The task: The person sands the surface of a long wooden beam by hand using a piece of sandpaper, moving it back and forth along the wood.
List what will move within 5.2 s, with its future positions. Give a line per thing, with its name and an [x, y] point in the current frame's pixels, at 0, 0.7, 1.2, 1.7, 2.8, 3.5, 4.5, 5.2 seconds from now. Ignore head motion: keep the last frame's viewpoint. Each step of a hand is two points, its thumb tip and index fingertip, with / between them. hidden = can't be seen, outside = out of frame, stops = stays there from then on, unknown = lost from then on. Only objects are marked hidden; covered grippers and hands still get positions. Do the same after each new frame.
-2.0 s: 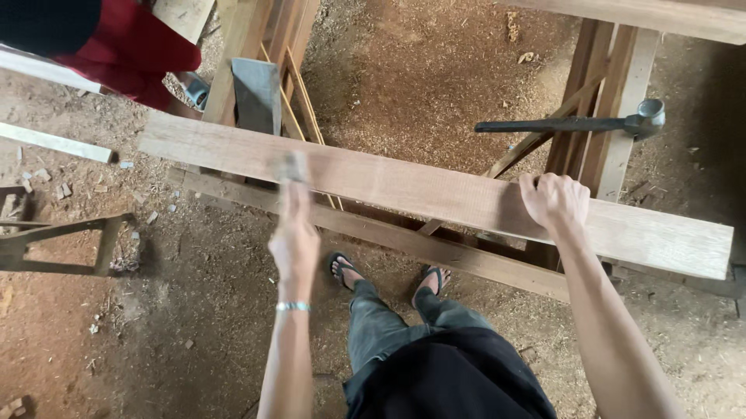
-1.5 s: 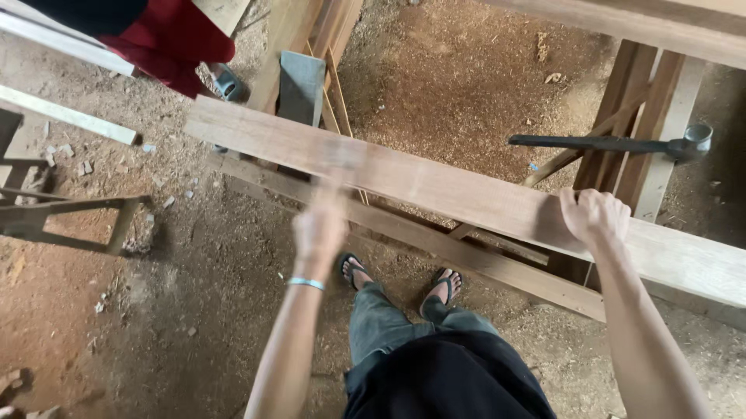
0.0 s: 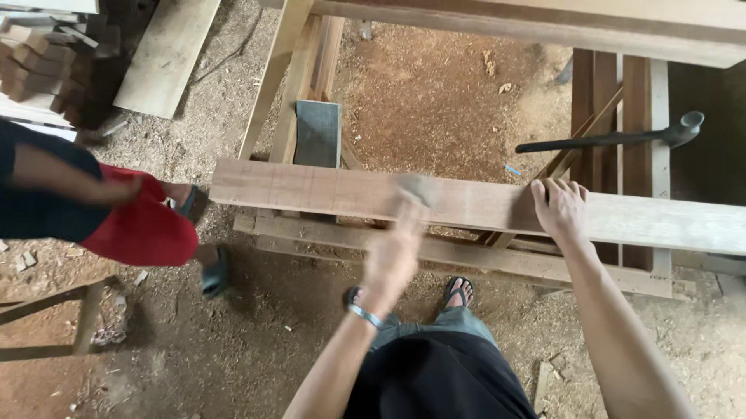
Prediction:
sandpaper tool with dark handle: [413, 198] [447, 199] [399, 181] [299, 181] [220, 184] [317, 187] [296, 155] [228, 180]
left hand: [395, 216]/[405, 227] [429, 223]/[446, 190] [395, 231]/[406, 177] [327, 205]/[309, 166] [241, 234]/[241, 194] [321, 217]/[332, 212] [278, 169]/[284, 178] [228, 210]/[229, 162]
right hand: [536, 182]/[540, 187] [534, 179]/[540, 182] [532, 181]/[536, 187] [533, 179]/[536, 186] [538, 180]/[547, 182] [550, 183]/[564, 183] [535, 184]/[544, 185] [533, 186]/[538, 192]

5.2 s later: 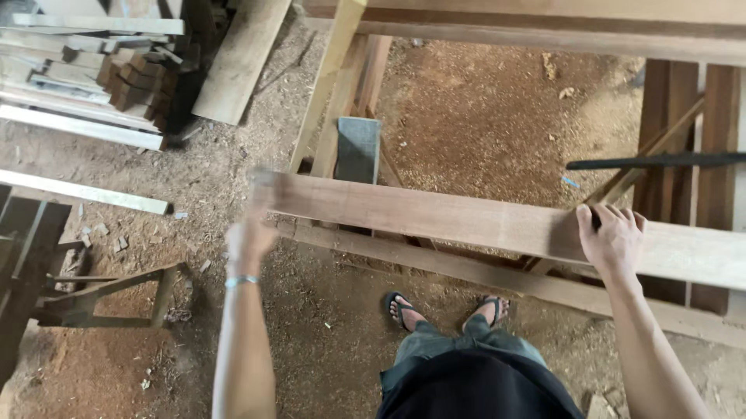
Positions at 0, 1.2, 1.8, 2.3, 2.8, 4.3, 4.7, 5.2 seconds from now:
sandpaper tool with dark handle: [263, 193] [301, 199] [327, 199] [475, 244] [392, 210] [353, 188] [424, 196] [268, 205]
left hand: [262, 222]/[265, 176] [303, 236]/[314, 192] [328, 240]/[333, 203] [430, 278]/[469, 246] [385, 250]/[399, 215] [339, 234]/[347, 194] [409, 225]/[418, 192] [295, 232]/[282, 189]

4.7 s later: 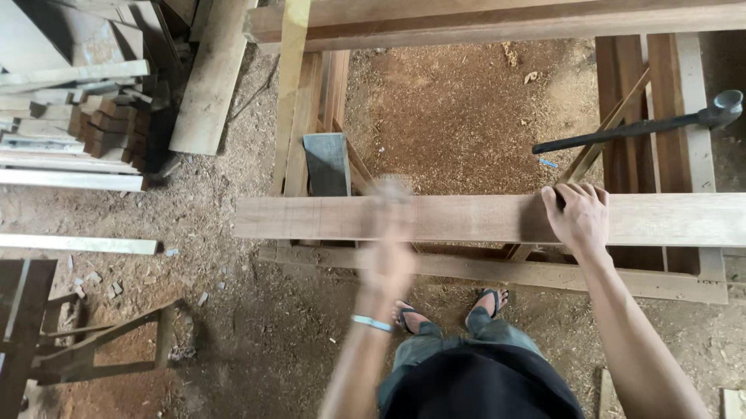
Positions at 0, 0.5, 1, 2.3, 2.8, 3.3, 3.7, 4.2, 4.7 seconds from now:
sandpaper tool with dark handle: [392, 203] [246, 236] [361, 217] [343, 219] [502, 221] [247, 252] [328, 230] [353, 243] [307, 236]
left hand: [382, 233]/[386, 199] [277, 257]/[258, 218] [353, 252]/[358, 216] [332, 271]/[340, 223] [483, 255]/[494, 212] [272, 285]/[252, 247] [309, 275]/[319, 232] [353, 284]/[352, 240] [333, 269]/[315, 232]

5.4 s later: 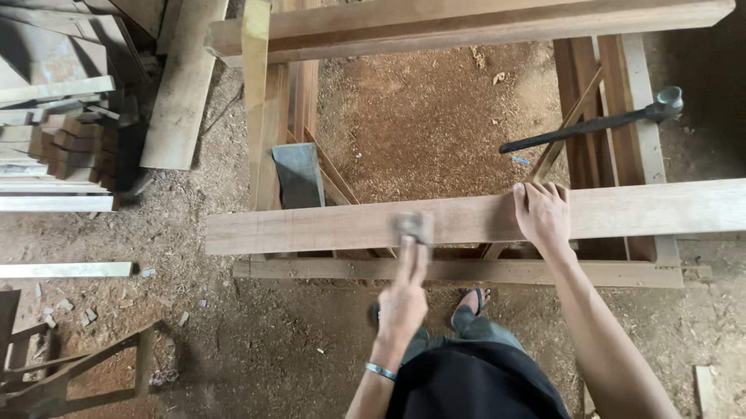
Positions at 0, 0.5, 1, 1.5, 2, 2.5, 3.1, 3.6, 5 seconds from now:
long pale wooden beam: [484, 220] [486, 221] [485, 220] [500, 228] [500, 228] [500, 228] [500, 228] [490, 231] [475, 224]
sandpaper tool with dark handle: [411, 236] [413, 233] [445, 220] [428, 221] [496, 248] [492, 238] [523, 251] [580, 250] [530, 306]
left hand: [405, 285]/[411, 241] [412, 282]/[420, 238] [444, 273]/[454, 222] [432, 263]/[423, 215] [499, 286]/[496, 244] [506, 247]/[495, 231] [521, 253]/[511, 254] [458, 251]/[447, 207] [409, 253]/[422, 200]
right hand: [520, 188]/[521, 195] [515, 188]/[518, 197] [517, 187]/[516, 194] [533, 191]/[525, 183] [499, 246]/[474, 256] [502, 266]/[484, 255] [533, 255]/[514, 263] [578, 255]/[564, 259] [526, 304]/[519, 303]

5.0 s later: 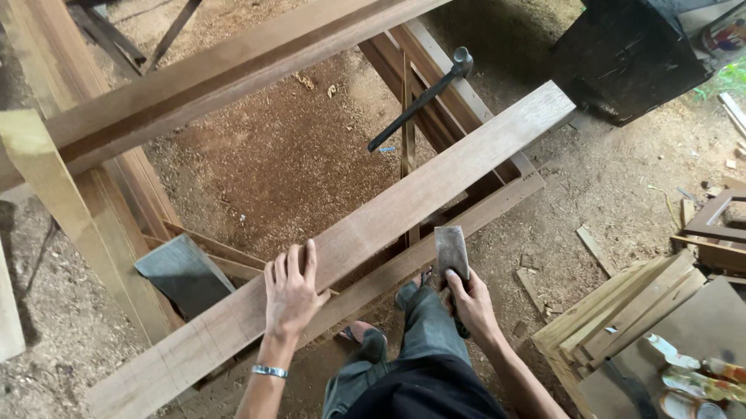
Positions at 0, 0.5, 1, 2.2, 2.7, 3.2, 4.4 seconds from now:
long pale wooden beam: [371, 227] [376, 240] [376, 240] [378, 244] [380, 238] [376, 236] [380, 231]
sandpaper tool with dark handle: [453, 270] [468, 250] [406, 250] [416, 243] [434, 214] [459, 188] [484, 171]
left hand: [329, 293]/[309, 239] [325, 311]/[312, 248] [324, 315]/[312, 248] [326, 305]/[318, 247] [324, 299]/[319, 242] [317, 297]/[315, 246] [322, 288]/[312, 242]
right hand: [450, 271]/[445, 273] [466, 253]/[459, 258] [412, 268]/[411, 265] [475, 223]/[459, 225] [477, 214]/[477, 199] [491, 204]/[493, 192] [539, 187]/[532, 169]

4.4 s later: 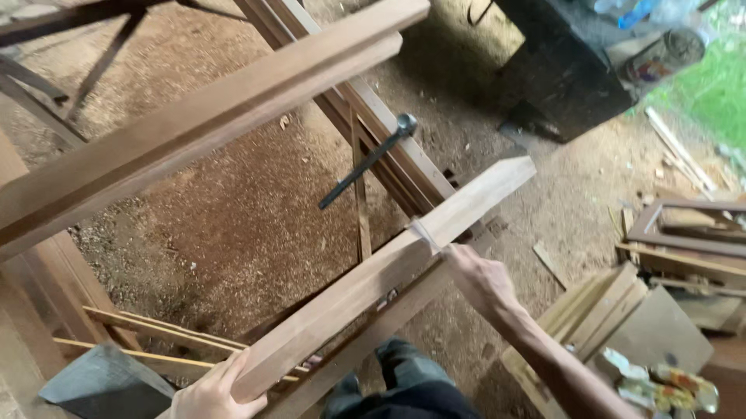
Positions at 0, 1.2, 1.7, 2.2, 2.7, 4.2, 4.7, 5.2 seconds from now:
sandpaper tool with dark handle: [429, 240] [525, 151] [544, 206] [455, 276] [370, 316] [330, 370] [261, 403] [271, 396]
left hand: [260, 400]/[246, 343] [257, 416]/[241, 359] [253, 402]/[240, 359] [266, 417]/[243, 385] outside outside outside/[257, 409] outside/[272, 407]
right hand: [483, 256]/[475, 235] [553, 187]/[555, 191] [549, 206]/[542, 217] [455, 276]/[445, 290] [368, 325]/[364, 331] [332, 381]/[323, 371] outside [311, 403]/[299, 378]

